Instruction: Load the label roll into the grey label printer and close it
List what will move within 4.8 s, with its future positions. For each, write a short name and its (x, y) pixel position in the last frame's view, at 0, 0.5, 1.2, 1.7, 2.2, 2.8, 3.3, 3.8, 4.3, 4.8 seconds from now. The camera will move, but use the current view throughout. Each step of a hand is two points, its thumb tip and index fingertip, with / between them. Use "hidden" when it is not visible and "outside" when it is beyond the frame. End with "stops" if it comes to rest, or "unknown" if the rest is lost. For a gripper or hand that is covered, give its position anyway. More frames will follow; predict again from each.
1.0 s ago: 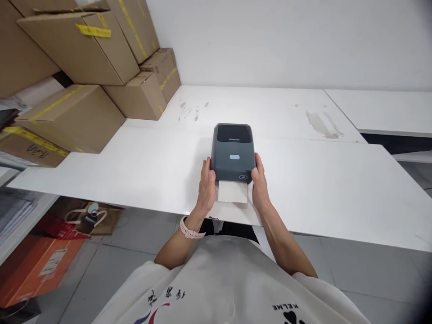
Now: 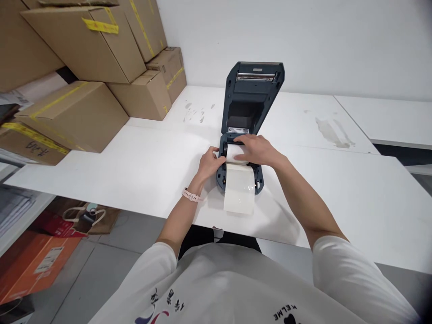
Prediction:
grey label printer: (242, 140) (241, 140) (241, 139) (242, 134) (239, 135) (240, 138) (241, 138) (244, 162) stops
white label roll: (237, 154) (275, 150) (286, 167) (239, 150) (239, 154) (239, 156) (238, 155) hidden hidden hidden
left hand: (223, 159)/(221, 153) (222, 159)/(221, 153) (222, 159)/(222, 154) (222, 158)/(222, 154) (221, 158)/(222, 154) (221, 158)/(220, 150) (265, 194)/(252, 169) (236, 210)/(241, 203) (233, 166)/(228, 155) (242, 206)/(232, 215)
right hand: (235, 156)/(232, 141) (264, 164)/(262, 133) (275, 172)/(284, 153) (239, 161)/(238, 138) (236, 164)/(231, 147) (251, 132)/(253, 119) (295, 25)/(267, 46) (257, 166)/(256, 151) (250, 172)/(265, 154) (251, 172)/(266, 156)

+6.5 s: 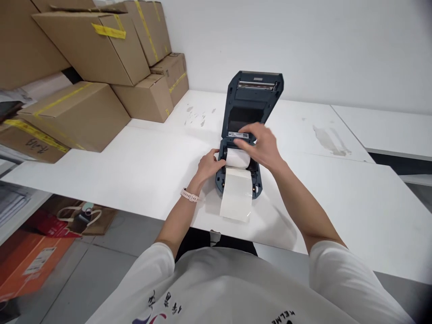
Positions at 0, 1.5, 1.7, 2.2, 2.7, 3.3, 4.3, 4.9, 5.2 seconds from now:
grey label printer: (242, 140) (241, 142) (242, 138) (241, 141) (241, 146) (240, 165) (240, 164) (243, 165) (243, 158)
white label roll: (238, 158) (268, 151) (239, 154) (237, 159) stops
left hand: (223, 161)/(221, 152) (221, 162)/(222, 153) (222, 162)/(222, 153) (221, 162)/(222, 153) (223, 159)/(222, 154) (229, 170)/(224, 158) (224, 195)/(223, 209) (218, 172)/(219, 158) (222, 154)/(217, 139)
right hand: (238, 139)/(238, 129) (251, 156)/(252, 139) (240, 165)/(237, 144) (238, 146)/(236, 140) (296, 78)/(264, 91) unknown

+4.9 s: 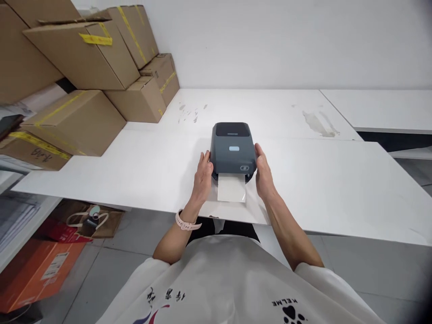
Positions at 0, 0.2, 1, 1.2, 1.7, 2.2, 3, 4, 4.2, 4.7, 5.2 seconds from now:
grey label printer: (233, 151) (233, 146) (232, 131) (232, 132) (231, 134) (231, 134) (230, 130) (229, 145) (231, 152) stops
white label roll: (229, 148) (229, 148) (228, 146) (247, 142) (270, 149) (254, 149) (228, 149) (227, 170) stops
left hand: (210, 159)/(211, 148) (213, 143)/(208, 131) (215, 152)/(216, 148) (215, 153)/(216, 148) (214, 153)/(216, 147) (214, 152)/(216, 147) (215, 153)/(215, 147) (203, 136)/(209, 141) (219, 147)/(210, 136) (218, 166)/(207, 158) (227, 186)/(219, 202)

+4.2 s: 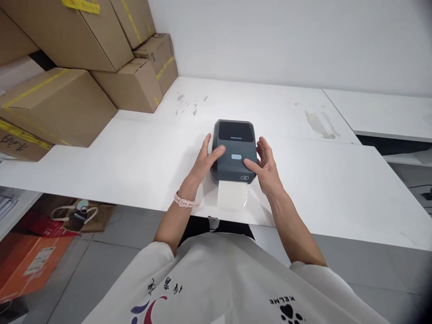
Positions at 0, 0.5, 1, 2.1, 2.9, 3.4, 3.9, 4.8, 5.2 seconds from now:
grey label printer: (234, 151) (234, 152) (233, 153) (235, 133) (234, 129) (233, 131) (233, 132) (234, 131) (238, 141)
white label roll: (231, 172) (231, 172) (231, 172) (231, 172) (251, 139) (269, 148) (261, 139) (232, 146) (232, 146)
left hand: (223, 146)/(211, 133) (220, 166)/(208, 157) (230, 189)/(221, 206) (218, 149)/(212, 136) (216, 151)/(216, 147) (216, 151)/(217, 147) (216, 152)/(216, 146) (215, 151)/(216, 146) (203, 134)/(210, 139)
right hand: (243, 160)/(256, 138) (244, 160)/(254, 142) (241, 157)/(259, 133) (263, 110)/(265, 97) (248, 153)/(245, 120) (262, 157)/(269, 137) (249, 147)/(254, 129) (285, 47)/(291, 28) (281, 97)/(257, 112)

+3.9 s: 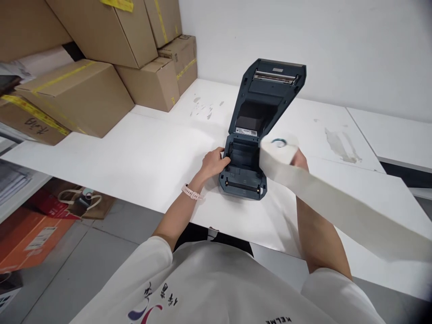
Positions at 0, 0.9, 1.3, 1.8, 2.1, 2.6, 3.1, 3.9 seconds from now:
grey label printer: (247, 141) (248, 140) (255, 154) (248, 163) (248, 163) (247, 163) (249, 164) (253, 142)
white label roll: (278, 155) (244, 156) stops
left hand: (226, 159)/(227, 153) (225, 159)/(227, 153) (217, 140)/(221, 145) (241, 167)/(238, 153) (230, 176)/(222, 166) (235, 203)/(221, 216) (227, 180)/(220, 163) (228, 158)/(226, 149)
right hand: (264, 162)/(271, 142) (326, 63)/(334, 42) (313, 117)/(279, 127) (257, 172)/(262, 152) (261, 172)/(271, 156) (253, 169)/(272, 143) (259, 179)/(272, 157) (285, 91)/(310, 57)

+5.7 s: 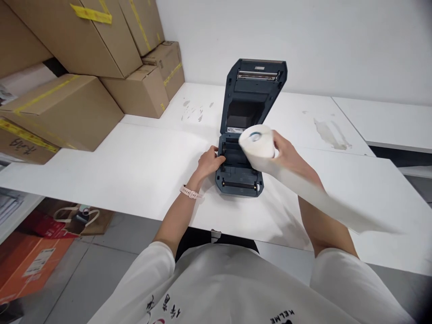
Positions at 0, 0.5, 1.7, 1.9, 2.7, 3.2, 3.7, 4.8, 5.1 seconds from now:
grey label printer: (240, 138) (241, 136) (243, 165) (242, 164) (240, 166) (241, 166) (239, 180) (236, 149) (239, 148)
white label roll: (257, 146) (237, 156) hidden hidden hidden hidden hidden (233, 166) (234, 166)
left hand: (223, 159)/(221, 153) (223, 159)/(221, 153) (252, 157)/(242, 138) (252, 157)/(242, 138) (241, 210)/(226, 219) (218, 160)/(228, 163) unknown
right hand: (247, 159)/(249, 136) (235, 158)/(234, 148) (249, 171)/(265, 151) (249, 172)/(264, 151) (245, 174)/(264, 148) (251, 167)/(261, 148) (263, 189)/(266, 168) (232, 156)/(234, 141) (227, 177)/(224, 151)

